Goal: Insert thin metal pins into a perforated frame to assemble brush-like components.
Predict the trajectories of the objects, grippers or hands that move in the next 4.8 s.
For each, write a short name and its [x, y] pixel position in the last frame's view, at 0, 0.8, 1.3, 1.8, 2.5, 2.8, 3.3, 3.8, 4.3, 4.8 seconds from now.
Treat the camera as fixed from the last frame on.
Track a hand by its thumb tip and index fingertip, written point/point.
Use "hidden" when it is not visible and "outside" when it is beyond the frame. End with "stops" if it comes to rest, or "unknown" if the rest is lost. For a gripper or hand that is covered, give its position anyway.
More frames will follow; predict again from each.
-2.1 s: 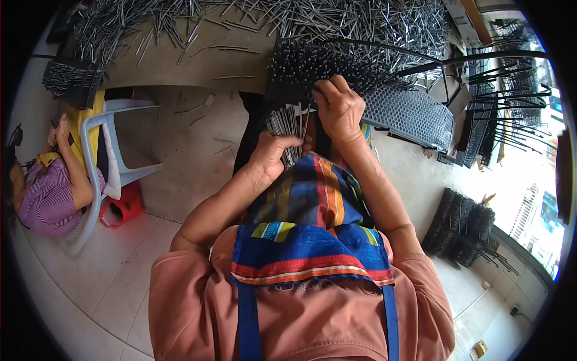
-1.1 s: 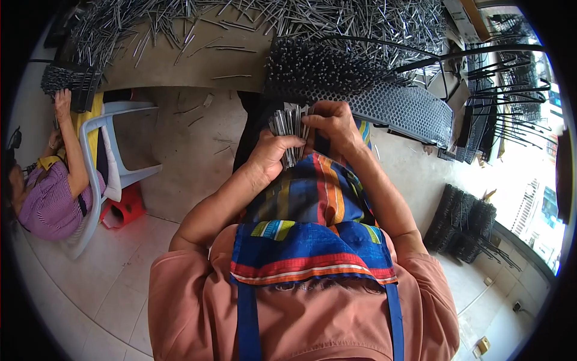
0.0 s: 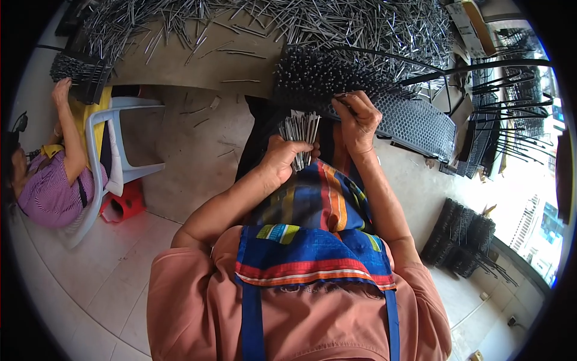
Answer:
bundle of thin metal pins: [300, 134] [303, 136] [302, 139] [305, 139] [312, 137] [302, 139] [301, 147] [303, 146] [305, 139] [288, 140]
left hand: [311, 147]/[314, 137] [317, 148]/[320, 136] [316, 148]/[317, 142] [318, 149]/[319, 144] [325, 147]/[328, 138] [315, 145]/[315, 138] [309, 159]/[313, 154] [314, 157]/[317, 152] [315, 150]/[317, 145] [304, 146]/[305, 139]
right hand: [338, 102]/[340, 99] [326, 125]/[327, 125] [358, 102]/[360, 99] [347, 103]/[349, 98] [347, 118]/[350, 111] [352, 120]/[351, 120] [368, 103]/[369, 99] [365, 106]/[366, 103] [357, 103]/[358, 97] [323, 124]/[323, 127]

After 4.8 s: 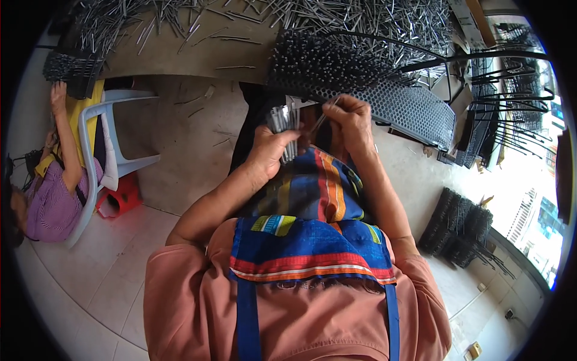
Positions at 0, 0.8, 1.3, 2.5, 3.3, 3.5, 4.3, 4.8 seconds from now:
bundle of thin metal pins: [285, 125] [265, 129] [260, 116] [268, 117] [267, 119] [273, 118] [277, 143] [274, 123]
left hand: [301, 132]/[302, 124] [280, 134]/[281, 130] [273, 121]/[276, 118] [282, 126]/[283, 119] [284, 131]/[286, 122] [289, 127]/[289, 116] [287, 153]/[291, 145] [288, 134]/[290, 127]
right hand: [321, 109]/[321, 112] [283, 74]/[285, 69] [285, 72]/[285, 67] [297, 68]/[298, 62] [287, 72]/[291, 65] [291, 96]/[297, 88] [314, 74]/[316, 71] [291, 75]/[292, 71]

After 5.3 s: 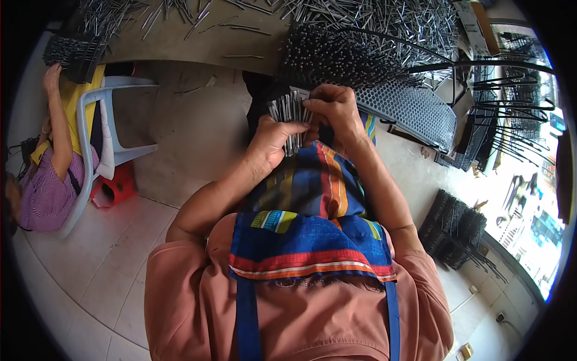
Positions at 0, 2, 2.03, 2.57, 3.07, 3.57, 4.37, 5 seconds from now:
bundle of thin metal pins: [290, 115] [289, 114] [290, 114] [292, 113] [296, 113] [295, 128] [303, 119] [303, 116]
left hand: [307, 124]/[310, 114] [304, 122]/[307, 114] [305, 122]/[307, 113] [308, 121]/[310, 113] [314, 119]/[317, 110] [308, 138]/[312, 130] [315, 124]/[318, 120] [317, 124]/[320, 116]
right hand: [307, 101]/[310, 104] [319, 72]/[322, 70] [318, 72]/[321, 70] [312, 68]/[318, 67] [325, 102]/[327, 108] [340, 82]/[344, 77] [329, 77]/[331, 73] [337, 83]/[340, 81]

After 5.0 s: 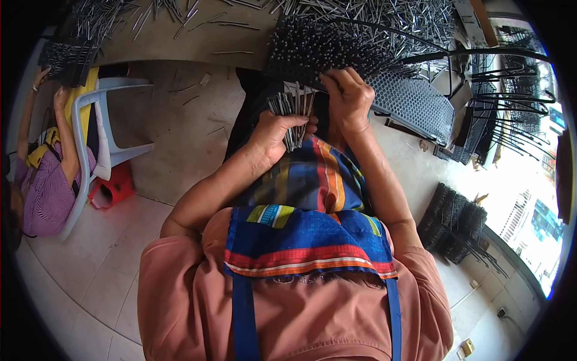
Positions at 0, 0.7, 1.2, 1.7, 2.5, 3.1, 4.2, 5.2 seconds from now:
bundle of thin metal pins: [292, 111] [297, 126] [295, 119] [292, 109] [302, 120] [303, 118] [321, 117] [314, 125]
left hand: [306, 118]/[310, 111] [306, 137]/[312, 129] [305, 129]/[308, 122] [305, 120]/[308, 111] [311, 129]/[316, 119] [314, 127]/[317, 122] [331, 125]/[334, 120] [326, 134]/[331, 128]
right hand: [326, 76]/[329, 73] [348, 71]/[353, 69] [334, 77]/[336, 71] [332, 77]/[335, 73] [360, 78]/[363, 76] [347, 80]/[350, 75] [376, 83]/[378, 81] [368, 77]/[370, 71]

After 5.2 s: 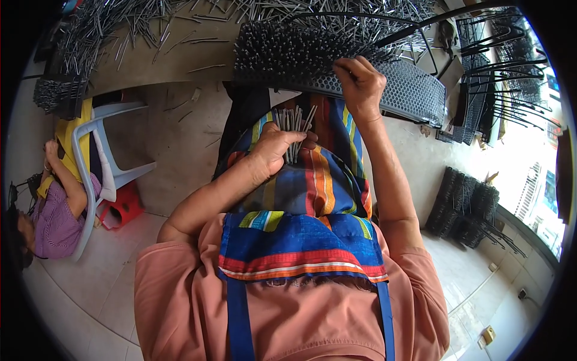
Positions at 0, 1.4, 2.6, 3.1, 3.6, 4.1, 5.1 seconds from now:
left hand: [305, 134]/[310, 127] [304, 122]/[309, 112] [305, 127]/[307, 119] [314, 127]/[319, 118] [303, 139]/[309, 130] [302, 133]/[305, 124] [309, 128]/[312, 118]
right hand: [339, 69]/[340, 63] [330, 99]/[330, 101] [339, 77]/[340, 69] [323, 112]/[324, 113] [341, 78]/[342, 74] [332, 80]/[331, 74] [330, 109]/[330, 112]

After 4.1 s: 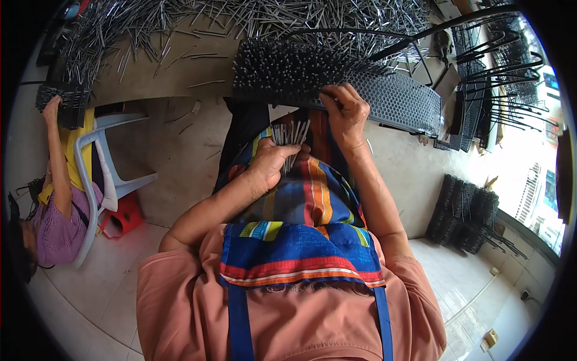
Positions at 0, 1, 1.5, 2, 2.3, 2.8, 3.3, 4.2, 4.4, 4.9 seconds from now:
bundle of thin metal pins: [288, 139] [288, 139] [275, 140] [248, 131] [224, 116] [232, 125] [233, 136] [200, 107] [176, 104] [297, 109]
black perforated frame with hanger: [341, 81] [341, 81] [341, 81] [341, 81] [341, 81] [341, 81] [341, 81] [344, 91] [326, 88] [320, 79]
left hand: [299, 147]/[303, 138] [306, 143]/[309, 133] [287, 137]/[293, 136] [255, 119]/[262, 115] [231, 103]/[236, 96] [238, 112]/[242, 107] [240, 126]/[246, 121] [205, 97]/[201, 97] [182, 91]/[180, 93] [310, 108]/[318, 109]
right hand: [328, 95]/[327, 90] [326, 124]/[326, 127] [336, 97]/[338, 92] [327, 96]/[326, 86] [335, 107]/[338, 89] [316, 108]/[312, 101] [332, 96]/[335, 92] [427, 127]/[421, 134] [412, 126]/[408, 135] [391, 112]/[397, 106]

